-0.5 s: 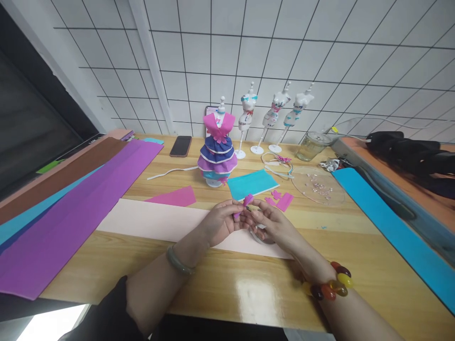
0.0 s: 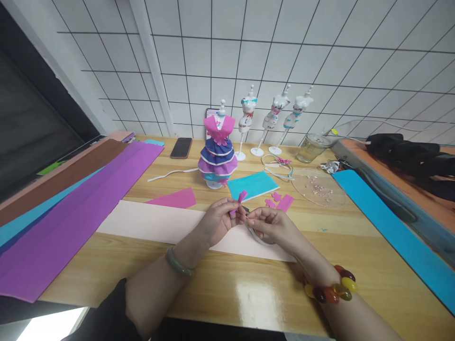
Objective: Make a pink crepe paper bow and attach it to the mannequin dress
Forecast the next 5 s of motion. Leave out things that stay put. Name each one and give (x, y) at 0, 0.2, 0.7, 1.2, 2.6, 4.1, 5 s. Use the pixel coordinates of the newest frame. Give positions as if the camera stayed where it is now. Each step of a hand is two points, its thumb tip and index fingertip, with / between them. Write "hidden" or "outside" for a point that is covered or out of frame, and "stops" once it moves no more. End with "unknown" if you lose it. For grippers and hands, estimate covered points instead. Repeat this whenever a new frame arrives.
pleated pink crepe paper bow: (238, 203) (234, 198) (239, 202) (239, 199) (253, 207) (247, 211) (249, 219)
left hand: (239, 205)/(238, 210) (234, 199)/(231, 204) (240, 204)/(239, 208) (240, 202)/(237, 206) (250, 215)/(251, 214) (247, 208)/(245, 216) (249, 217)/(244, 225)
right hand: (248, 220)/(248, 220) (249, 218)/(248, 223) (249, 219)/(248, 222) (250, 218)/(249, 220) (252, 211)/(254, 219) (250, 216)/(248, 215) (250, 224)/(249, 218)

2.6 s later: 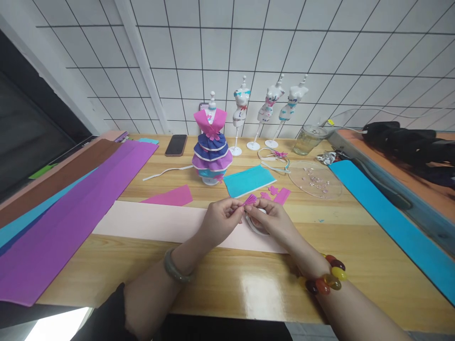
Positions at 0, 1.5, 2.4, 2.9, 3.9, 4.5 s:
pleated pink crepe paper bow: (248, 202) (243, 206) (244, 214) (245, 213) (249, 206) (249, 205)
left hand: (246, 210)/(247, 209) (242, 203)/(241, 211) (245, 212)/(239, 220) (246, 209)/(242, 221) (245, 212)/(252, 209) (242, 210)/(250, 209)
right hand: (247, 206)/(249, 213) (245, 211)/(243, 210) (246, 219)/(245, 213) (246, 216)/(248, 223) (248, 209)/(248, 215) (247, 210)/(248, 217)

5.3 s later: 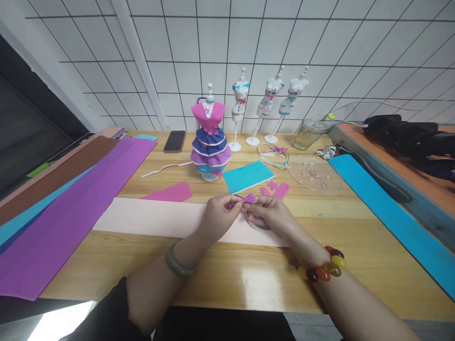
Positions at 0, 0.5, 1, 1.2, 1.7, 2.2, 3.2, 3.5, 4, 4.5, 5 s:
pleated pink crepe paper bow: (245, 201) (245, 201) (243, 200) (242, 194) (238, 191) (239, 191) (244, 195) (245, 196) (245, 196) (244, 200) (245, 202)
left hand: (240, 204)/(245, 205) (241, 204)/(246, 204) (240, 202)/(243, 202) (241, 200)/(241, 201) (238, 197)/(237, 198) (238, 197)/(237, 198) (241, 200)/(241, 205) (242, 201)/(243, 203) (241, 200)/(243, 204) (242, 202)/(244, 208) (244, 203)/(242, 215)
right hand: (244, 205)/(245, 210) (245, 206)/(245, 209) (245, 204)/(245, 201) (249, 205)/(247, 196) (253, 208)/(245, 188) (252, 195)/(249, 193) (247, 202)/(243, 201) (247, 203)/(243, 202) (247, 203)/(243, 202) (246, 205)/(244, 203) (248, 205)/(246, 207)

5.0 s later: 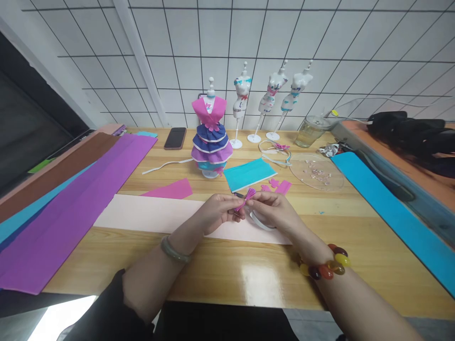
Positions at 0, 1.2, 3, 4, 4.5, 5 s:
pleated pink crepe paper bow: (246, 199) (248, 198) (237, 185) (231, 183) (235, 184) (236, 184)
thin roll of double-sided tape: (263, 217) (261, 217) (246, 227) (235, 215) stops
small thread snips: (240, 195) (240, 195) (251, 203) (253, 193) (247, 193) (244, 191)
left hand: (245, 200)/(243, 212) (245, 201)/(246, 208) (236, 188)/(236, 193) (229, 187)/(229, 190) (228, 185)/(236, 184) (228, 186)/(236, 185)
right hand: (249, 203)/(247, 205) (247, 203)/(246, 203) (250, 210)/(248, 205) (260, 195)/(256, 203) (255, 195)/(254, 205) (253, 194)/(251, 203)

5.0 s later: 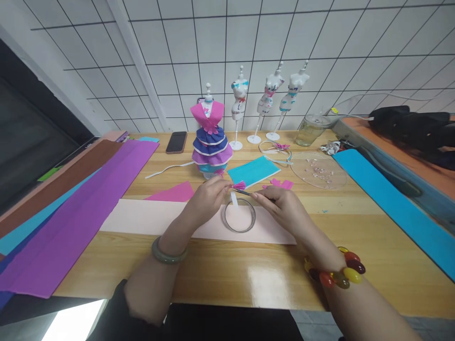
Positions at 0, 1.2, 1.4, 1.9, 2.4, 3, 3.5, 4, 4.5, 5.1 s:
pleated pink crepe paper bow: (237, 186) (231, 181) (229, 176) (229, 183) (249, 192) (247, 198) (245, 198) (246, 194) (250, 197) (248, 194)
small thread snips: (245, 192) (241, 193) (248, 189) (244, 198) hidden hidden hidden hidden hidden (246, 202)
left hand: (229, 188)/(237, 187) (224, 184)/(233, 182) (224, 181)/(229, 180) (228, 182)/(232, 187) (246, 197)/(250, 201) (240, 190)/(251, 196) (247, 199)/(251, 198) (247, 198)/(249, 191) (245, 195)/(244, 185) (245, 197)/(243, 196)
right hand: (254, 195)/(253, 204) (250, 196)/(249, 202) (255, 193)/(253, 199) (249, 202)/(249, 197) (248, 200)/(247, 205) (251, 199)/(248, 203) (250, 202)/(243, 201) (252, 195)/(247, 195) (257, 193)/(254, 194) (253, 197)/(251, 190)

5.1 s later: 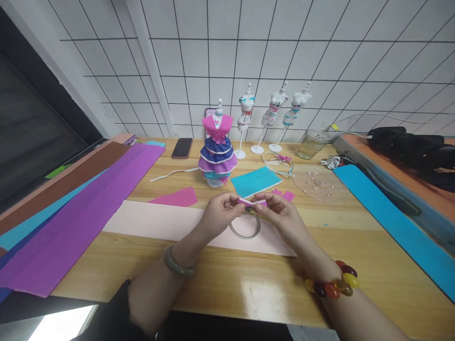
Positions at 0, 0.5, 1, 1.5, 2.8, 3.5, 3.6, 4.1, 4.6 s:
pleated pink crepe paper bow: (252, 203) (244, 210) (254, 209) (252, 209) (252, 214) (243, 203) stops
left hand: (249, 206)/(246, 205) (248, 214)/(250, 215) (252, 212)/(251, 211) (253, 214)/(251, 215) (257, 220)/(253, 204) (249, 208)/(243, 192) (250, 209)/(244, 192) stops
right hand: (256, 206)/(254, 199) (250, 212)/(246, 211) (258, 203)/(256, 205) (253, 207)/(253, 197) (253, 209)/(252, 197) (255, 207)/(255, 193) (254, 207)/(254, 194) (253, 208)/(250, 200) (252, 209)/(251, 208)

